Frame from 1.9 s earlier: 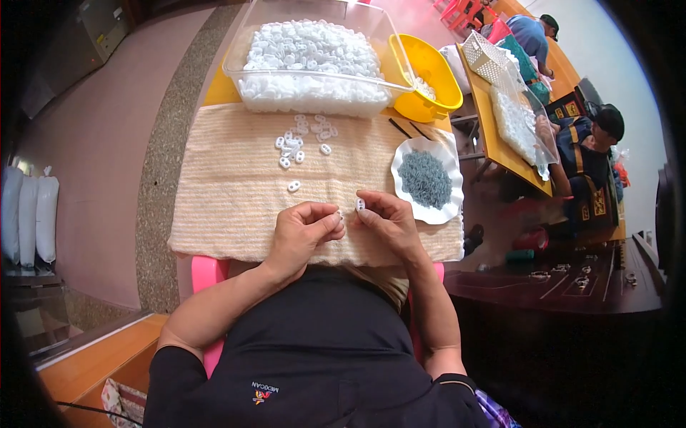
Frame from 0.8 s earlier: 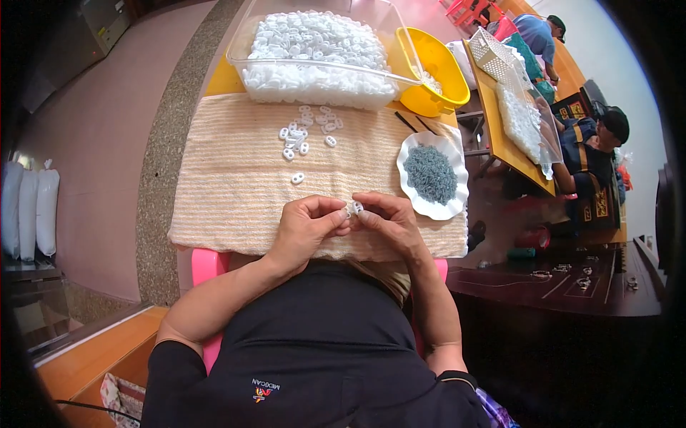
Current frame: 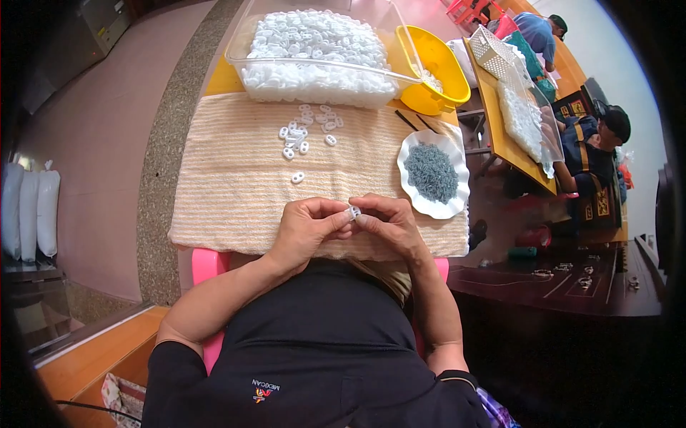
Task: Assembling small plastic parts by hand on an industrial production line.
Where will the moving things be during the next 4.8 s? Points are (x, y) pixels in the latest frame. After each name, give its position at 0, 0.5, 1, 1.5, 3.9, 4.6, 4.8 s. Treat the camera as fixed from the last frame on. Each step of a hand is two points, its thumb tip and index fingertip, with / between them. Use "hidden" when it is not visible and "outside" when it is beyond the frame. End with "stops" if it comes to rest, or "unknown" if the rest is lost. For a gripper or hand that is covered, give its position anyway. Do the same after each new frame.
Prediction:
right hand: (360, 219)/(350, 205) (361, 223)/(351, 207) (359, 226)/(349, 211) (439, 116)/(438, 109) (335, 135)/(341, 131) (347, 197)/(345, 194) (353, 204)/(346, 201)

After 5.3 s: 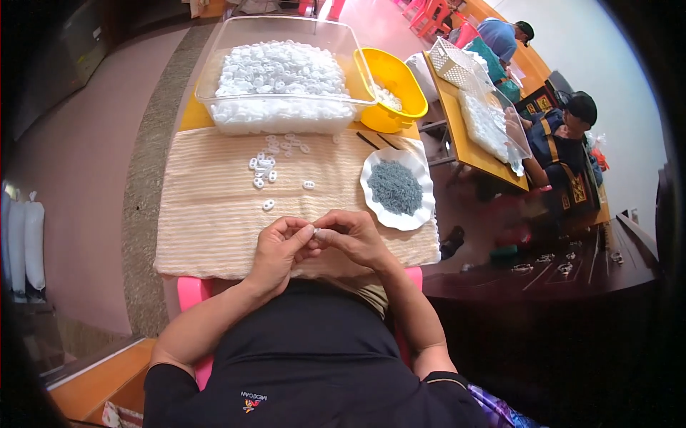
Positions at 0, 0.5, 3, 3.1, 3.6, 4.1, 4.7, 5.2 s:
right hand: (319, 234)/(313, 228) (322, 228)/(316, 229) (398, 234)/(401, 224) (398, 234)/(400, 224) (401, 231)/(402, 227) (403, 227)/(404, 226) (352, 242)/(350, 247) (336, 250)/(336, 251)

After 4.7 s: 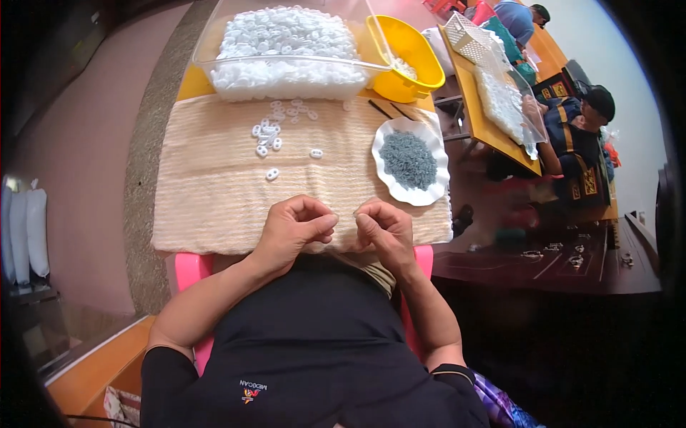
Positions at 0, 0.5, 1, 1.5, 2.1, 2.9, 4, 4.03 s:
right hand: (360, 216)/(358, 221) (342, 224)/(342, 226) (342, 222)/(338, 228) (350, 219)/(349, 221) (344, 219)/(341, 208) outside/(356, 420) (339, 211)/(335, 207) (339, 211)/(335, 207)

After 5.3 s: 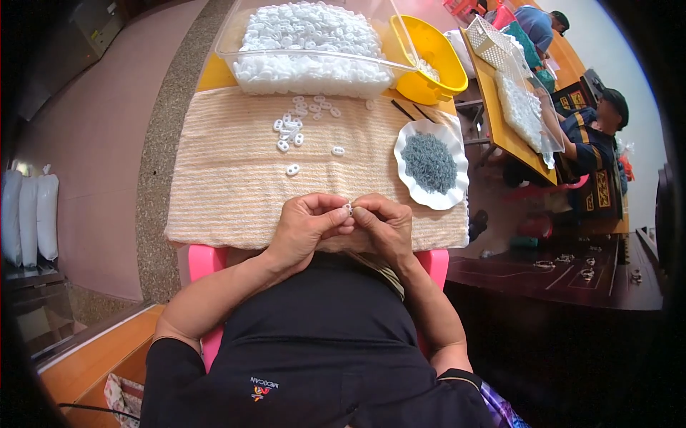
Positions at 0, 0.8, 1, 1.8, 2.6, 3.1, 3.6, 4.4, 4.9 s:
white oval two-hole plastic shell: (338, 151) (338, 151) (338, 151) hidden (358, 192) (356, 194) (358, 195) (352, 200) (354, 204)
right hand: (357, 211)/(353, 209) (362, 193)/(356, 195) (354, 158)/(352, 152) (357, 170)/(354, 163) (362, 198)/(358, 185) (362, 201)/(358, 188) (364, 202)/(359, 189) (359, 205)/(353, 192) (362, 208)/(353, 198)

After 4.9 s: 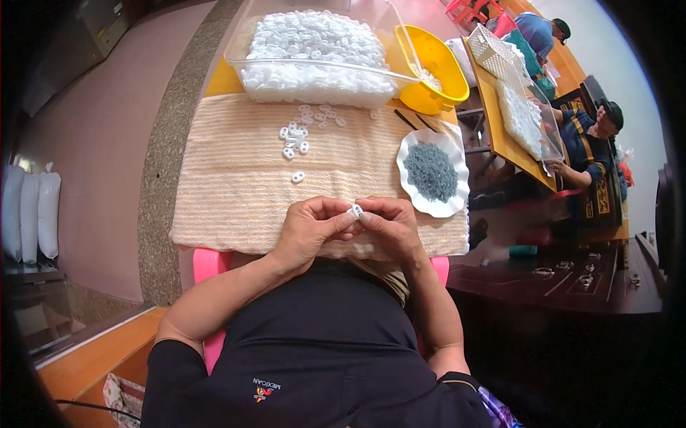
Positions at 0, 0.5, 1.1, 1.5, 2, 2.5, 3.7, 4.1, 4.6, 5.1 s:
white oval two-hole plastic shell: (357, 211) (356, 216) (376, 187) hidden hidden hidden hidden hidden hidden hidden
left hand: (350, 214)/(350, 209) (352, 219)/(353, 216) (347, 212)/(348, 210) (352, 213)/(353, 211) (353, 219)/(356, 215) (352, 215)/(354, 212) (335, 205)/(337, 198) (336, 208)/(336, 199) (341, 211)/(342, 204) (342, 212)/(343, 206)
right hand: (364, 215)/(355, 204) (364, 219)/(354, 212) (382, 189)/(378, 179) (441, 92)/(444, 88) (332, 135)/(329, 128) (332, 128)/(336, 121) (345, 216)/(339, 199) (394, 216)/(398, 201) (426, 221)/(435, 203) (428, 219)/(431, 210)

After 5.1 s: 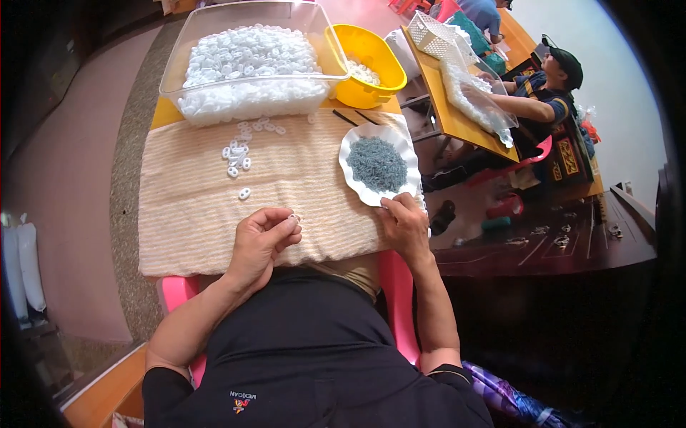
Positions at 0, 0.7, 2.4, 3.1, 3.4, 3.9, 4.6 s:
right hand: (382, 212)/(384, 203) (393, 213)/(391, 204) (312, 221)/(309, 220) (312, 220)/(308, 221) (310, 223)/(308, 225) (308, 225)/(306, 227) (263, 193)/(255, 182)

